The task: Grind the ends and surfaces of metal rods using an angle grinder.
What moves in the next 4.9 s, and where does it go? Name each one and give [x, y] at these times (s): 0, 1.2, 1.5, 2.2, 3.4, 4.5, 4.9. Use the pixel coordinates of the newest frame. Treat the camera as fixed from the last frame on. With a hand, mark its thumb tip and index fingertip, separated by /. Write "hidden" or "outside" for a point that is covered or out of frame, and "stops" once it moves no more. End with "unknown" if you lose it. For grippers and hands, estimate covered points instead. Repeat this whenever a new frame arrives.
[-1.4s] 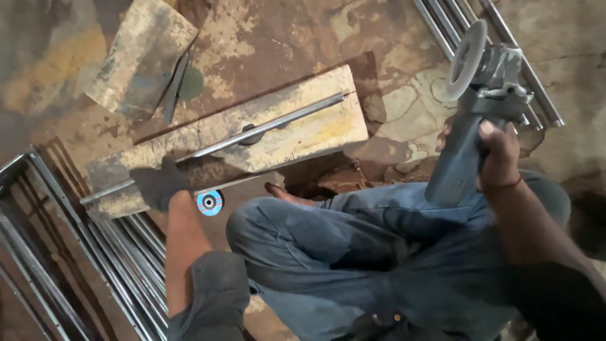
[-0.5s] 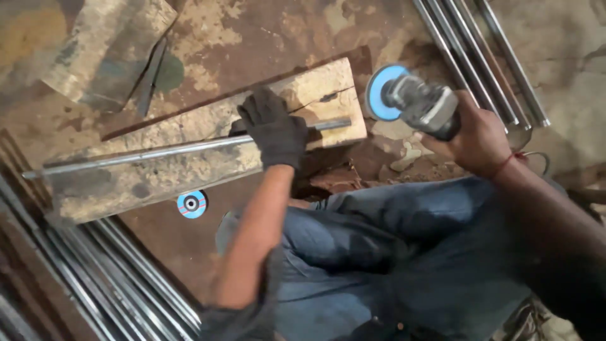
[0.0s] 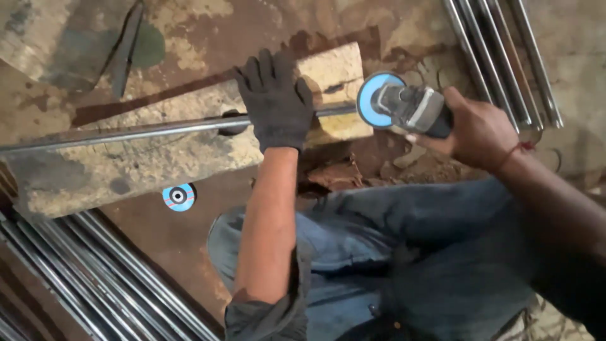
steel rod: [175, 129] [182, 121] [181, 127] [189, 120] [192, 124] [185, 122] [190, 104]
left hand: [301, 80]/[278, 51] [303, 75]/[276, 44] [306, 92]/[276, 60] [309, 78]/[281, 42] [312, 79]/[287, 46] [313, 71]/[275, 40] [313, 36]/[280, 7]
right hand: [416, 138]/[447, 103] [422, 134]/[454, 98] [413, 135]/[441, 97] [414, 145]/[435, 94] [421, 139]/[454, 101] [409, 146]/[436, 101] [409, 144]/[435, 99]

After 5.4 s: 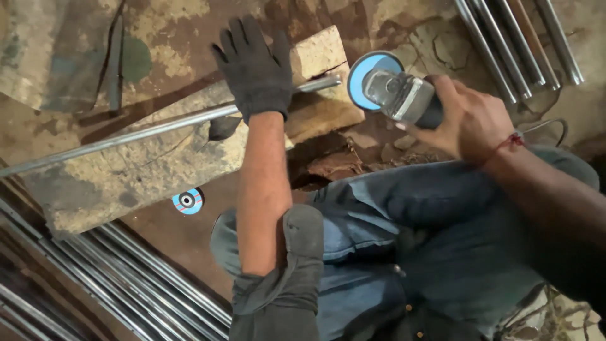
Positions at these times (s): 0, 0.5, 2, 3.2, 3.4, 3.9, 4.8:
angle grinder: [400, 95] [399, 96] [389, 101] [397, 100] [393, 104] [451, 73] [406, 128]
steel rod: [172, 124] [186, 156] [183, 118] [184, 152] [179, 145] [163, 136] [166, 144]
left hand: [281, 34]/[244, 15] [299, 99]/[257, 75] [284, 25]/[239, 7] [305, 99]/[263, 77] [302, 86]/[258, 62] [296, 87]/[275, 55] [309, 92]/[299, 84]
right hand: [405, 128]/[434, 85] [404, 130]/[437, 89] [404, 136]/[422, 82] [404, 135]/[435, 90] [401, 138]/[429, 94] [440, 125]/[457, 82] [410, 97]/[396, 123]

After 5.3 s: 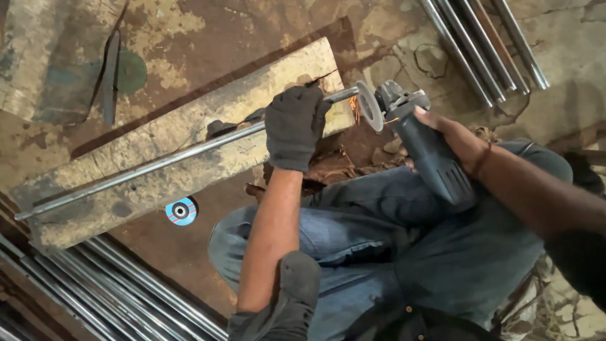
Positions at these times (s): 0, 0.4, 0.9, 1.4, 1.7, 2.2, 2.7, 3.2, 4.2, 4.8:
angle grinder: [419, 137] [415, 133] [413, 132] [450, 116] [525, 87] [546, 82] [551, 77] [574, 60] [579, 63] [587, 62]
steel rod: [189, 152] [189, 153] [190, 153] [194, 149] [214, 151] [221, 158] [250, 170] [298, 22] outside outside
left hand: [331, 102]/[319, 96] [329, 103]/[318, 97] [329, 102]/[317, 94] [329, 88]/[318, 80] [338, 88]/[326, 77] [323, 92]/[319, 94] [367, 131]/[350, 126] [416, 90]/[411, 86] [455, 72]/[457, 58] [462, 50]/[465, 40]
right hand: [419, 110]/[405, 136] [416, 107]/[400, 135] [412, 105]/[398, 133] [480, 100]/[431, 110] [579, 91]/[497, 87] [601, 84]/[509, 77] [605, 79]/[515, 72] outside/[545, 58] outside/[542, 63] outside/[550, 73]

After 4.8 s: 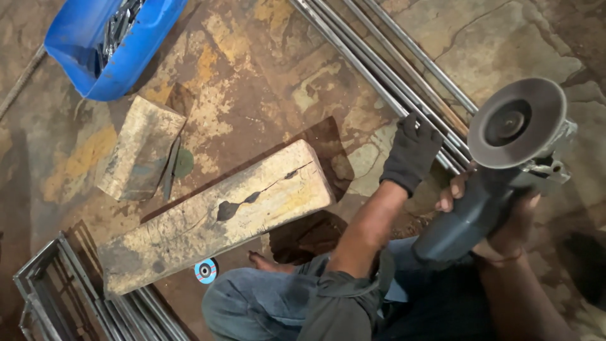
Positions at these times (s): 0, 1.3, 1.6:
angle grinder: [497, 172] [491, 187] [493, 183]
steel rod: [365, 76] [353, 105] [353, 105]
left hand: [432, 141]/[434, 132] [417, 183]/[393, 157] [424, 167]/[384, 137]
right hand: [544, 197]/[473, 176] [540, 210]/[470, 186] [541, 207]/[474, 182]

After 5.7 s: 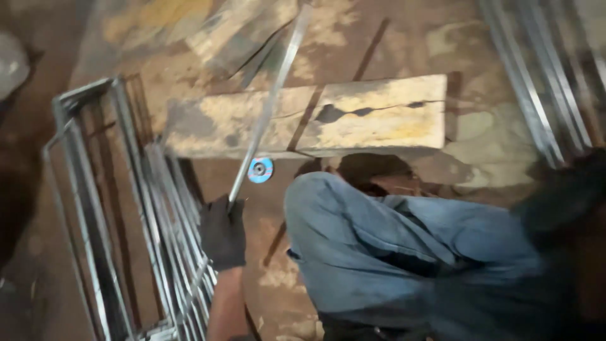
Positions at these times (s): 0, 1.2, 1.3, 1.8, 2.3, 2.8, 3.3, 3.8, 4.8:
angle grinder: hidden [605, 144] outside [478, 134] [466, 129] [468, 135] [467, 135] [474, 128] [465, 136]
steel rod: [254, 147] [290, 126] [286, 128] [282, 110] [284, 102] [294, 96] [292, 109] [294, 118] [296, 97]
left hand: [237, 202]/[228, 199] [294, 123]/[292, 104] [344, 118]/[321, 95] [366, 109]/[351, 78] [374, 90]/[362, 61] [379, 72]/[371, 49] [380, 98]/[367, 71] [378, 116]/[363, 87] [389, 73]/[376, 82]
right hand: outside/[603, 157] [597, 168]/[570, 155] [586, 169]/[578, 149] [479, 164]/[507, 134] [468, 157]/[502, 136] [468, 162]/[501, 144] [467, 162]/[502, 142] [475, 156]/[510, 137] [467, 164]/[501, 144]

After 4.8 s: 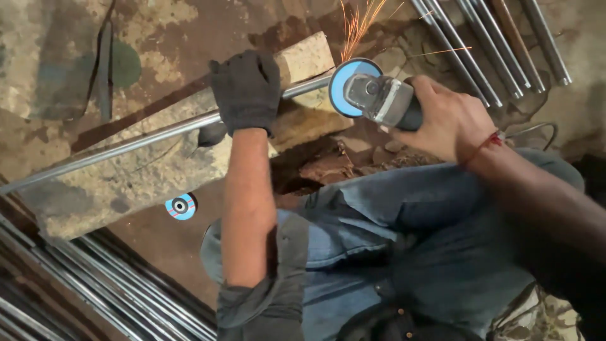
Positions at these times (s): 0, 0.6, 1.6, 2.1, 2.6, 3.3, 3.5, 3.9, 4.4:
angle grinder: [379, 97] [383, 103] [385, 98] [381, 96] [382, 102] [387, 87] [383, 91] [383, 94] [379, 100]
steel rod: [169, 133] [168, 132] [184, 161] [174, 147] [172, 138] [178, 156] [177, 156] [172, 149] [170, 140]
left hand: [265, 54]/[258, 68] [262, 46]/[254, 54] [297, 122]/[263, 94] [286, 87]/[246, 58] [283, 61]/[243, 34] [292, 110]/[255, 81] [294, 110]/[257, 82] [288, 91]/[250, 62] [278, 66]/[238, 35]
right hand: [391, 131]/[420, 92] [401, 139]/[418, 93] [400, 134]/[427, 94] [389, 129]/[418, 87] [393, 136]/[419, 98] [399, 124]/[432, 85] [394, 128]/[425, 87] [397, 129]/[420, 84] [389, 135]/[412, 93]

